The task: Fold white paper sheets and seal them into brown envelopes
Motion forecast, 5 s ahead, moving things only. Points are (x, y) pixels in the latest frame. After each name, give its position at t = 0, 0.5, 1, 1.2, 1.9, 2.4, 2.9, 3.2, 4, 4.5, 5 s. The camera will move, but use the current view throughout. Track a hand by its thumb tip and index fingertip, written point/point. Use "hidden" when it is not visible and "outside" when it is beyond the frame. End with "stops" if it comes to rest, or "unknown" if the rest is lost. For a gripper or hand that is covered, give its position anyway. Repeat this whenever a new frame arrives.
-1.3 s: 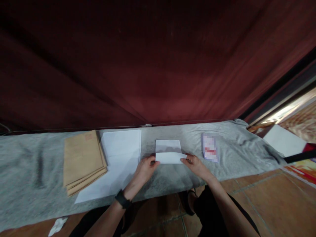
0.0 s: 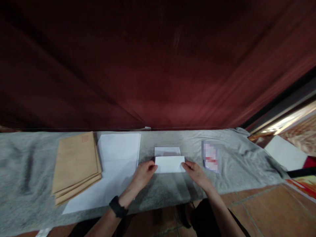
left hand: (156, 166)/(155, 173) (155, 159)/(155, 162) (156, 157)/(156, 160) (155, 159)/(156, 161) (155, 161)/(155, 155) (159, 162)/(160, 159) (163, 164)/(163, 161) (162, 164)/(163, 159) (157, 155)/(153, 147) (163, 177)/(161, 178) (162, 167)/(160, 173)
right hand: (183, 164)/(183, 172) (180, 159)/(181, 162) (179, 155)/(182, 158) (179, 155)/(182, 157) (179, 156)/(183, 158) (179, 156)/(183, 158) (179, 155)/(183, 157) (179, 154)/(183, 156) (179, 156)/(180, 158) (186, 177)/(186, 179) (183, 166)/(184, 173)

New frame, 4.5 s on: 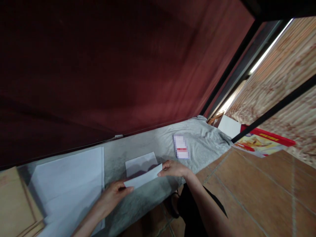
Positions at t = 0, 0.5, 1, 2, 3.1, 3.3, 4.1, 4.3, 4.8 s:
left hand: (134, 188)/(134, 189) (132, 176)/(132, 183) (128, 173)/(127, 176) (128, 171)/(126, 169) (139, 174)/(135, 162) (134, 176)/(134, 164) (136, 175)/(130, 163) (138, 175)/(129, 163) (136, 176)/(129, 164)
right hand: (159, 176)/(160, 178) (157, 167)/(159, 173) (154, 163)/(158, 165) (140, 177)/(141, 163) (146, 171)/(148, 157) (135, 179)/(136, 163) (152, 169)/(154, 157) (151, 169)/(152, 157) (144, 175)/(144, 162)

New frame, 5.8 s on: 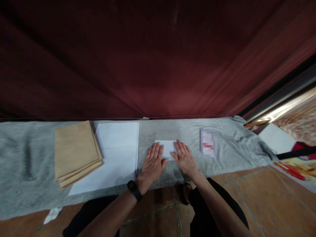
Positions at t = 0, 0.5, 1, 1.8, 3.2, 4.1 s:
folded white paper sheet: (168, 150) (168, 149) (167, 150) (169, 151) (169, 150) (160, 140)
left hand: (165, 160)/(162, 147) (163, 159)/(161, 146) (162, 159)/(157, 146) (163, 160)/(163, 148) (166, 161)/(162, 147) (162, 145)/(164, 145)
right hand: (173, 154)/(175, 143) (168, 156)/(168, 146) (172, 155)/(174, 144) (170, 157)/(172, 145) (178, 149)/(178, 153) (172, 147)/(172, 148)

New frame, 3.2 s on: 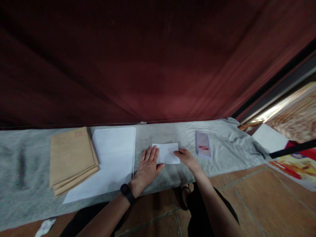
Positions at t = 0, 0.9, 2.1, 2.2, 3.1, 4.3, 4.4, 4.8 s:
folded white paper sheet: (166, 153) (156, 143) (161, 154) stops
left hand: (163, 164)/(159, 150) (158, 149)/(160, 148) (163, 164)/(164, 153) (167, 167)/(166, 154) (161, 165)/(162, 152) (157, 162)/(158, 150) stops
right hand: (174, 151)/(174, 156) (168, 150)/(168, 151) (173, 151)/(171, 149) (173, 150)/(172, 148) (161, 161)/(161, 150) (161, 160)/(161, 149) (161, 159)/(162, 148) (166, 154)/(167, 144)

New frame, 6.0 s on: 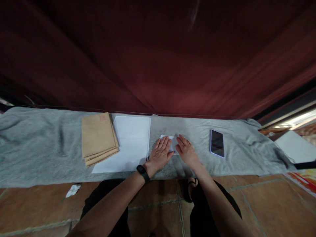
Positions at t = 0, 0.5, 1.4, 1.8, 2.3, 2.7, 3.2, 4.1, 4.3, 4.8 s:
left hand: (172, 153)/(171, 141) (169, 151)/(168, 140) (171, 152)/(167, 139) (170, 151)/(166, 134) (169, 150)/(174, 135) (165, 151)/(179, 140) (165, 148)/(166, 130) (164, 145)/(166, 134) (164, 145)/(166, 134) (165, 146)/(167, 137)
right hand: (176, 147)/(175, 140) (177, 148)/(178, 139) (181, 144)/(180, 137) (185, 142)/(182, 139) (185, 142)/(183, 141) (184, 142)/(183, 138) (183, 142)/(184, 134) (181, 147)/(186, 139) (182, 147)/(185, 139) (184, 145)/(184, 138)

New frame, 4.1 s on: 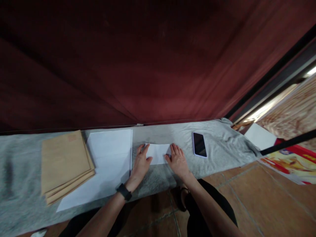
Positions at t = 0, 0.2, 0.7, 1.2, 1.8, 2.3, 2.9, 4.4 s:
left hand: (149, 157)/(150, 145) (149, 157)/(149, 145) (149, 158)/(151, 147) (149, 158)/(151, 149) (146, 158)/(149, 150) (146, 160)/(153, 151) (164, 172)/(164, 158) (155, 153)/(157, 152)
right hand: (166, 156)/(171, 146) (167, 155)/(170, 146) (169, 153)/(169, 146) (159, 160)/(159, 149) (166, 156)/(168, 146) (170, 153)/(171, 145) (165, 154)/(163, 147) (169, 144)/(168, 143)

